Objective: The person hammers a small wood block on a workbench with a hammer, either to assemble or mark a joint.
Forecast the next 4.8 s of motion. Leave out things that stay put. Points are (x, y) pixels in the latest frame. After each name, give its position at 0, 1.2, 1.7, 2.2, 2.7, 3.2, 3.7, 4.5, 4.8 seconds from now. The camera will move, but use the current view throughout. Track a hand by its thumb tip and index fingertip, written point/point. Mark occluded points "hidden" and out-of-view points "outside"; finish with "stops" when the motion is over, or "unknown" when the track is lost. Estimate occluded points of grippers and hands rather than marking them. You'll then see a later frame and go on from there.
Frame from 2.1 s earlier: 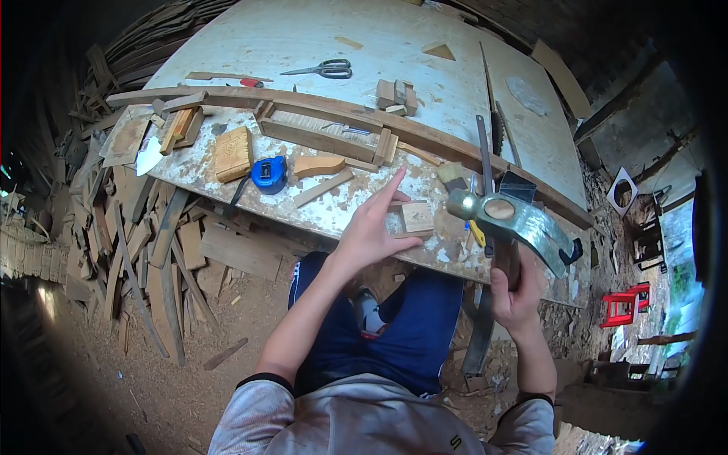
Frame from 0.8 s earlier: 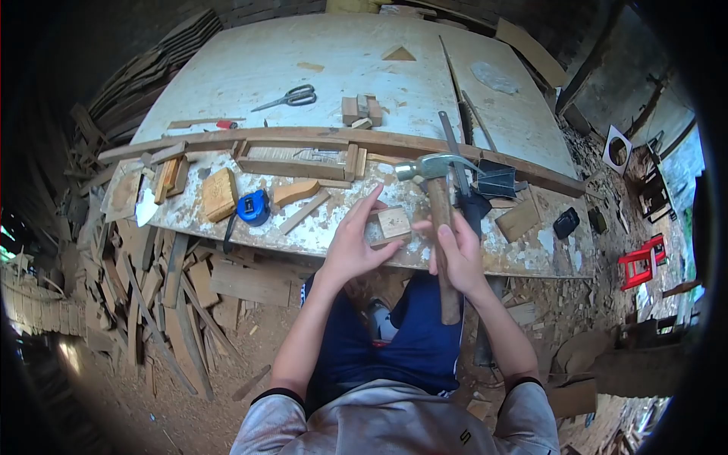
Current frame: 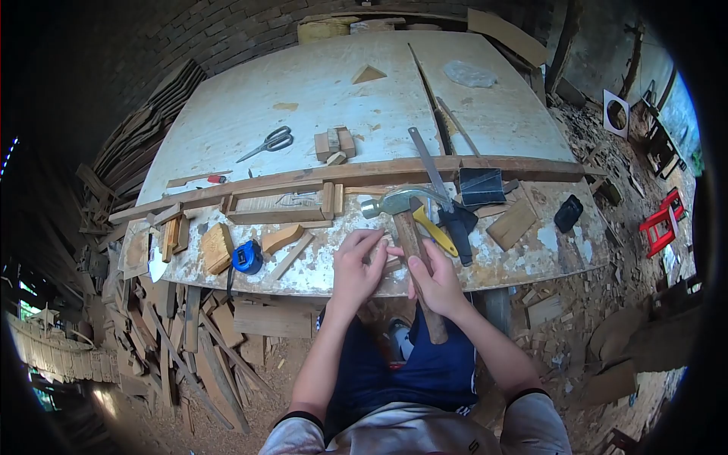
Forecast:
left hand: (383, 246)/(382, 233) (377, 241)/(381, 235) (361, 238)/(364, 223) (350, 238)/(346, 218) (349, 240)/(348, 232) (365, 245)/(362, 233) (373, 248)/(374, 239) stops
right hand: (411, 256)/(402, 241) (402, 263)/(396, 249) stops

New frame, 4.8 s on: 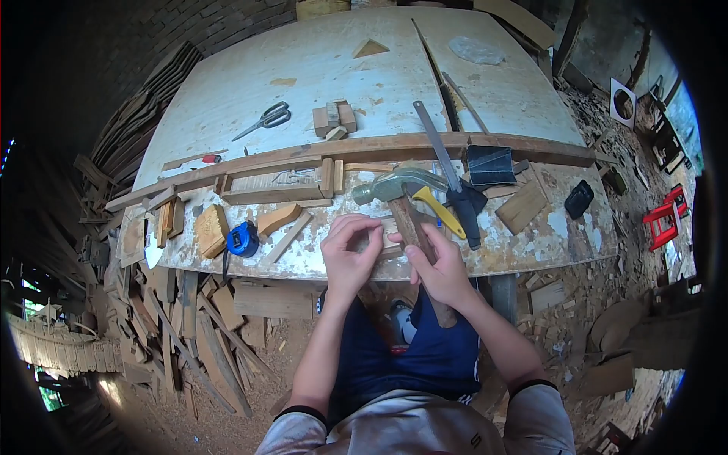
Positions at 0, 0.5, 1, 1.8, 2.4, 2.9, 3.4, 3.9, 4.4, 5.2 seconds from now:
claw hammer with wooden handle: (412, 227) (436, 212) (428, 219) (442, 188) (434, 202) (422, 224) (435, 210) (423, 218) (420, 220) (415, 222)
left hand: (378, 230)/(375, 223) (377, 230)/(359, 200) (375, 231)/(355, 198) (398, 248)/(339, 189) (409, 258)/(339, 187) (408, 258)/(338, 188) (404, 252)/(354, 190) (392, 221)/(378, 195) (391, 212)/(384, 199) (384, 208)/(378, 210)
right hand: (405, 250)/(399, 230) (442, 242)/(447, 220) (440, 252)/(440, 229) (454, 231)/(453, 205) (447, 236)/(452, 210) (441, 253)/(441, 231) (442, 225)/(428, 225) (429, 230)/(412, 219) (422, 238)/(412, 227) (416, 240)/(409, 229)

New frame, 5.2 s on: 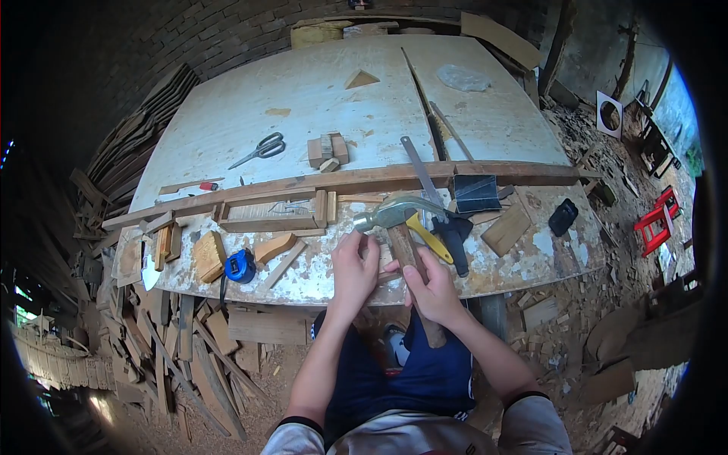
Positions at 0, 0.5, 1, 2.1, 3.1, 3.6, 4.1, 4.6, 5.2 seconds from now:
claw hammer with wooden handle: (404, 249) (404, 247) (404, 249) (402, 252) (406, 247) (418, 241) (417, 245) (415, 243) (426, 243)
left hand: (374, 237)/(369, 239) (375, 253)/(367, 255) (374, 254)/(369, 257) (373, 254)/(368, 257) (363, 255)/(360, 246) (373, 259)/(372, 252) (374, 260)/(376, 254) (376, 263)/(376, 255) (377, 264)/(366, 236)
right hand: (405, 267)/(398, 256) (404, 269)/(398, 255) (402, 270)/(398, 261) (400, 272)/(396, 261) (408, 260)/(397, 249) (414, 258)/(407, 248) (412, 261)/(407, 250) (411, 262)/(407, 254) (421, 270)/(417, 256)

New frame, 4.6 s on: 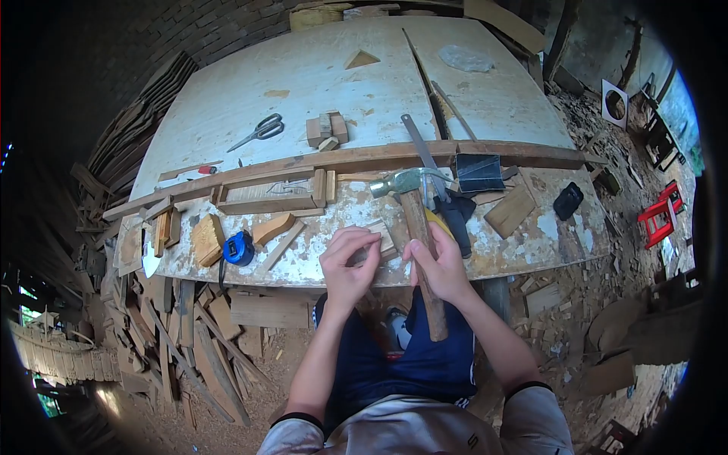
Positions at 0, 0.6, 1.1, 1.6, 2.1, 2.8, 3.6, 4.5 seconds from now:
claw hammer with wooden handle: (416, 222) (427, 222) (417, 234) (408, 236) (449, 213) (422, 235) (423, 243) (416, 223)
left hand: (376, 242)/(376, 234) (376, 244)/(365, 215) (375, 244)/(354, 209) (374, 245)/(356, 211) (399, 260)/(341, 197) (400, 261)/(345, 198) (400, 262)/(352, 201) (392, 250)/(384, 244)
right hand: (412, 242)/(407, 234) (422, 250)/(418, 235) (434, 255)/(437, 232) (432, 252)/(434, 227) (444, 251)/(451, 224) (446, 256)/(451, 235) (441, 269)/(445, 249) (413, 235)/(406, 227)

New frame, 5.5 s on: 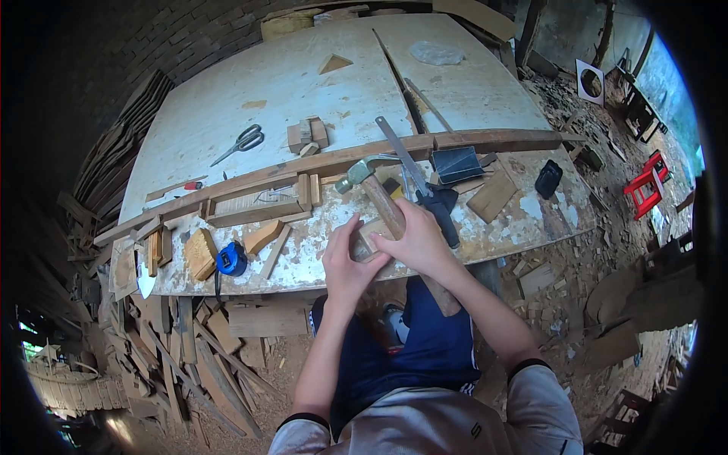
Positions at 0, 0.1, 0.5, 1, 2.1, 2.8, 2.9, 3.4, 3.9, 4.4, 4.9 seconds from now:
claw hammer with wooden handle: (389, 212) (388, 210) (387, 210) (397, 214) (420, 212) stops
left hand: (385, 249)/(359, 215) (385, 250)/(358, 214) (387, 249)/(359, 214) (388, 249)/(352, 211) (424, 298)/(356, 197) (430, 294)/(376, 190) (429, 294)/(376, 193) (424, 296)/(380, 196) (427, 300)/(396, 199) (423, 303)/(396, 210) (415, 299)/(394, 206)
right hand: (370, 238)/(392, 213) (372, 236)/(394, 214) (376, 232)/(392, 210) (381, 235)/(394, 224) (402, 227)/(408, 217) stops

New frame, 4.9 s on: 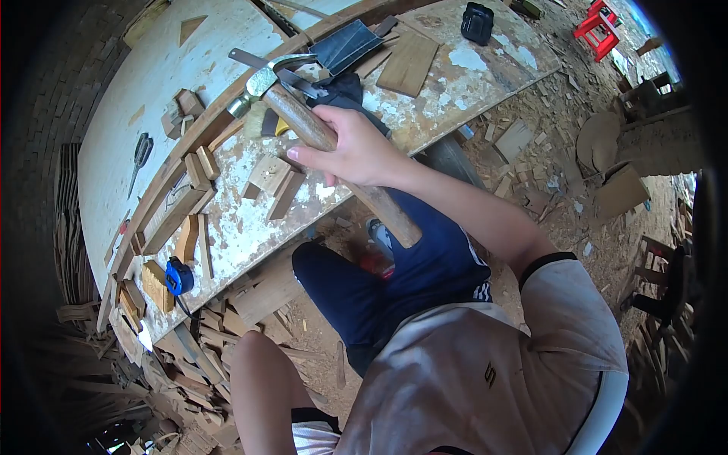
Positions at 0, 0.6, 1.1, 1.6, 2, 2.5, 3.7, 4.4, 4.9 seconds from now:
claw hammer with wooden handle: (311, 130) (310, 129) (310, 128) (310, 129) (311, 130) (311, 130) (309, 131) (372, 120) (296, 169)
left hand: (156, 371)/(22, 286) (168, 379)/(29, 293) (174, 380)/(36, 291) (181, 381)/(43, 291) (183, 375)/(56, 290) (188, 377)/(72, 293) (161, 395)/(83, 344) (276, 210)/(208, 184) (266, 222)/(223, 187)
right hand: (289, 157)/(299, 138) (289, 158)/(300, 139) (289, 158)/(300, 139) (289, 158)/(300, 141) (291, 157)/(300, 141) (288, 158)/(300, 142) (291, 156)/(301, 144) (352, 153)/(330, 140) (306, 196)/(295, 163)

